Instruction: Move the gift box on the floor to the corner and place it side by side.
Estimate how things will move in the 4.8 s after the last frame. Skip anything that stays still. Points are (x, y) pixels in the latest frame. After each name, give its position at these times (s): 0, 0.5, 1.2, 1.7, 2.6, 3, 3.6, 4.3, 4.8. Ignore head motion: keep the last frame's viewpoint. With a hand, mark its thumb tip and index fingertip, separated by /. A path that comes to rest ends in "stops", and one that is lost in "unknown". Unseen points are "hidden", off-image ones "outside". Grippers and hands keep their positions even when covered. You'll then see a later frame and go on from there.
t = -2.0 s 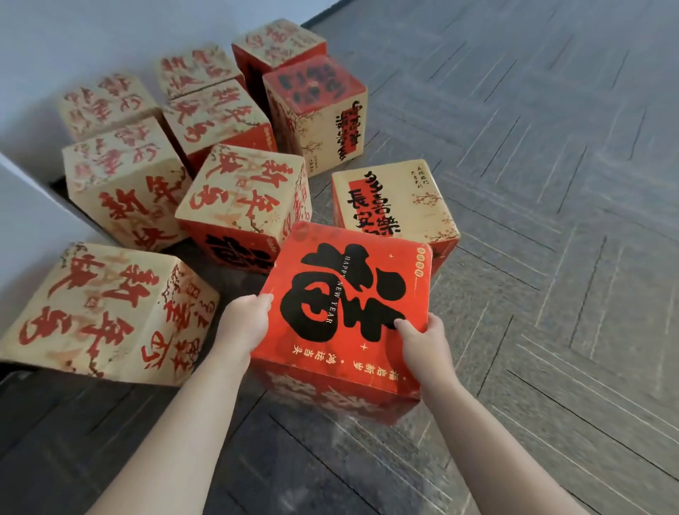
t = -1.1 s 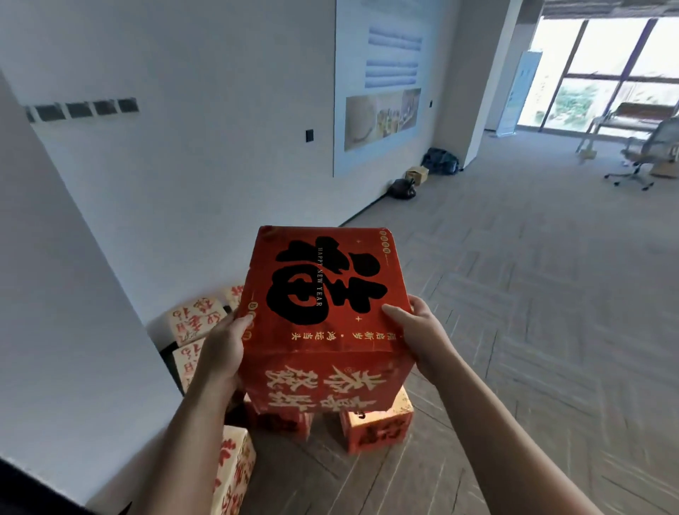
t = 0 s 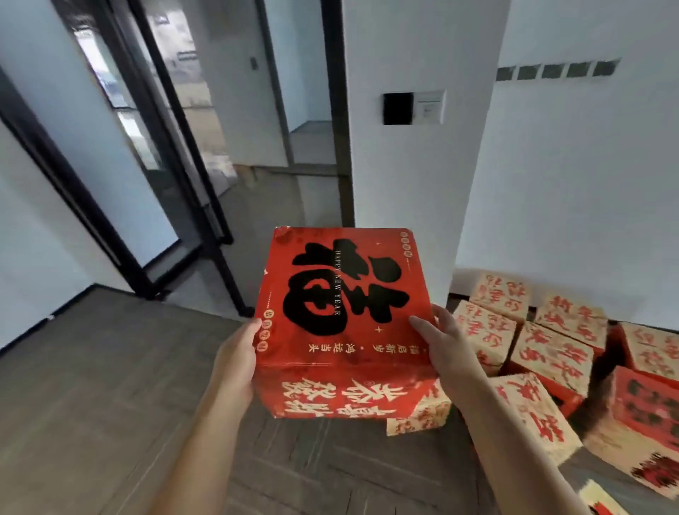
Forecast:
red gift box with large black 福 character: (342, 316) outside hidden hidden outside outside outside outside outside
left hand: (262, 320)/(276, 324) outside outside outside outside outside outside outside outside
right hand: (413, 311)/(417, 304) outside/(11, 402) outside outside outside outside outside outside outside

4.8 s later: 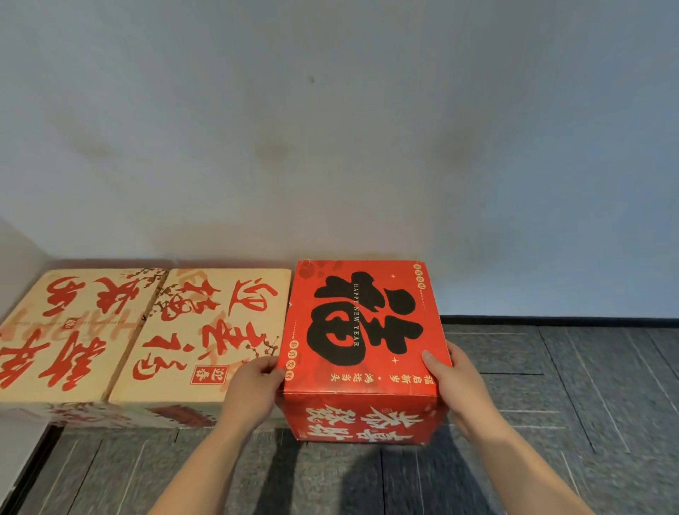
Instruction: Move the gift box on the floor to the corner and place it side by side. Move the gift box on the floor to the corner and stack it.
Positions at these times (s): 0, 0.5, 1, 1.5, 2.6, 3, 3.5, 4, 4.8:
red gift box with large black 福 character: (363, 345) (357, 356) (357, 356) (359, 364) (372, 370) hidden hidden hidden hidden
left hand: (282, 366)/(294, 367) (273, 373)/(285, 371) (279, 379)/(282, 369) (288, 381)/(287, 365) (326, 398)/(310, 353) (394, 250)/(406, 272) unknown
right hand: (424, 350)/(428, 342) (412, 348)/(420, 340) (411, 354)/(419, 344) (411, 356)/(415, 344) (419, 349)/(423, 335) (505, 255)/(485, 253) unknown

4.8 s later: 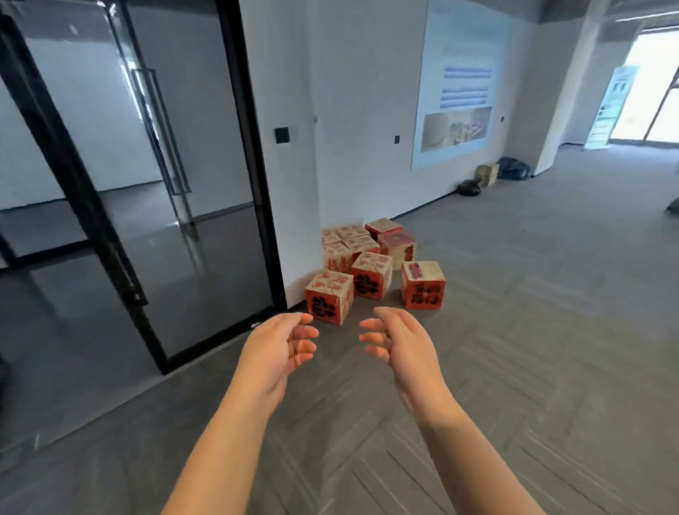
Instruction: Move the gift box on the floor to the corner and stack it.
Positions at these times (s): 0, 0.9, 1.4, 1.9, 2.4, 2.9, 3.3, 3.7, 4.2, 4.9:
tan and red gift box with black calligraphy and blossoms: (423, 285) (423, 285) (423, 285) (423, 285) (423, 285) (423, 285) (423, 285) (423, 282) (426, 221) (417, 154)
left hand: (298, 319)/(311, 322) (436, 207)/(443, 212) (436, 179)/(442, 182) (419, 173)/(423, 176) (431, 176)/(435, 180) (427, 212)/(428, 214) (417, 251)/(414, 254) (412, 269)/(410, 273) (414, 211)/(411, 214) (403, 150)/(404, 147)
right hand: (378, 313)/(371, 314) (484, 208)/(480, 209) (475, 180)/(472, 182) (457, 172)/(455, 174) (461, 180)/(458, 181) (451, 214)/(449, 214) (442, 253)/(441, 255) (436, 266)/(437, 269) (444, 206)/(447, 209) (435, 147)/(435, 141)

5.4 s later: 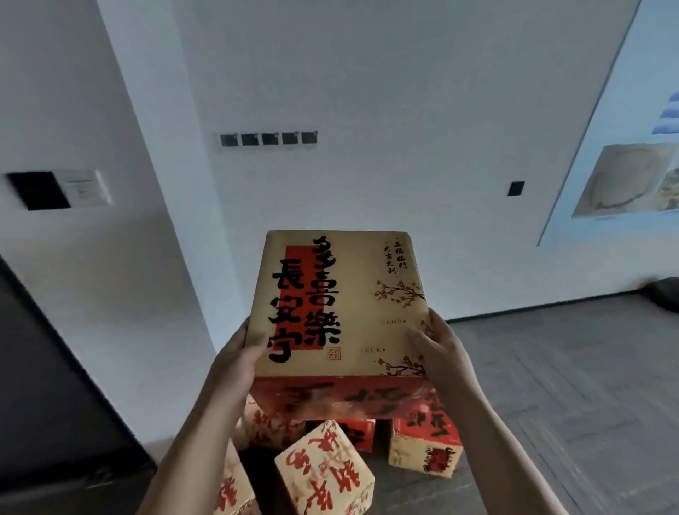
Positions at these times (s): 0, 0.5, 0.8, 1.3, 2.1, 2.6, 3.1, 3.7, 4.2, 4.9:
tan and red gift box with black calligraphy and blossoms: (339, 319) (141, 435) outside hidden hidden hidden hidden hidden hidden hidden
left hand: (266, 333)/(272, 312) outside unknown
right hand: (406, 326)/(408, 309) (233, 402)/(230, 371) outside unknown

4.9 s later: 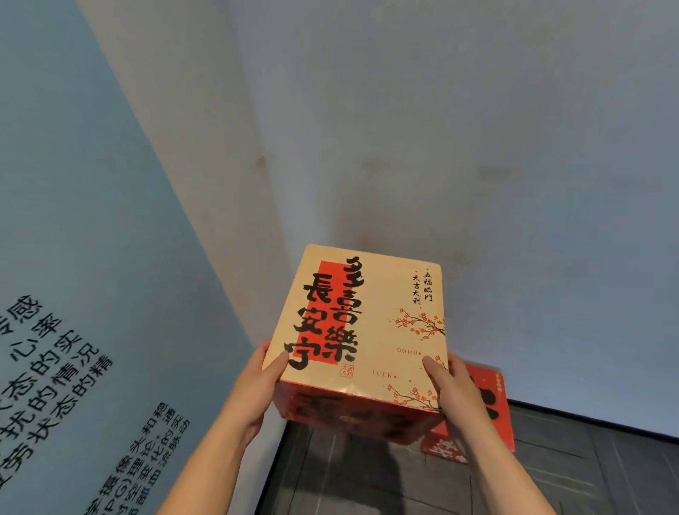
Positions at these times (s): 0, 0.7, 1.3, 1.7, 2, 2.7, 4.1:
tan and red gift box with black calligraphy and blossoms: (363, 338) (332, 347) (321, 355) (317, 357) (314, 358) (313, 356) (321, 333)
left hand: (289, 350)/(288, 343) (288, 354)/(292, 352) (288, 356)/(284, 350) (294, 353)/(291, 342) (299, 358)/(294, 345) (308, 357)/(300, 341) (324, 299)/(330, 301)
right hand: (421, 356)/(428, 353) (367, 348)/(369, 339) (354, 349)/(358, 340) (347, 350)/(352, 340) (344, 349)/(349, 339) (348, 343)/(358, 336) (359, 297)/(361, 295)

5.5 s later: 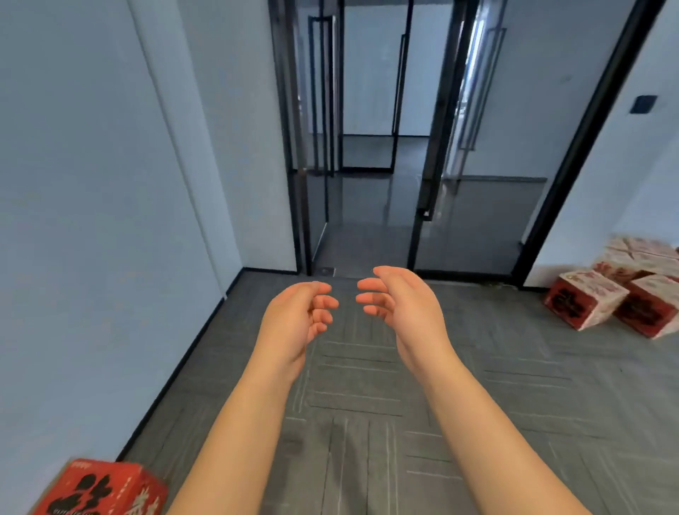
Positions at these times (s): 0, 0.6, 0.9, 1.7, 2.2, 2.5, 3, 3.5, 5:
tan gift box with red New Year calligraphy: (584, 298) (584, 298) (584, 298) (584, 298) (584, 298) (584, 298) (584, 298) (584, 298) outside
left hand: (322, 290)/(331, 291) outside outside outside outside outside outside (631, 224)/(633, 228) outside
right hand: (380, 273)/(371, 275) outside outside outside outside outside outside (666, 240)/(663, 243) outside

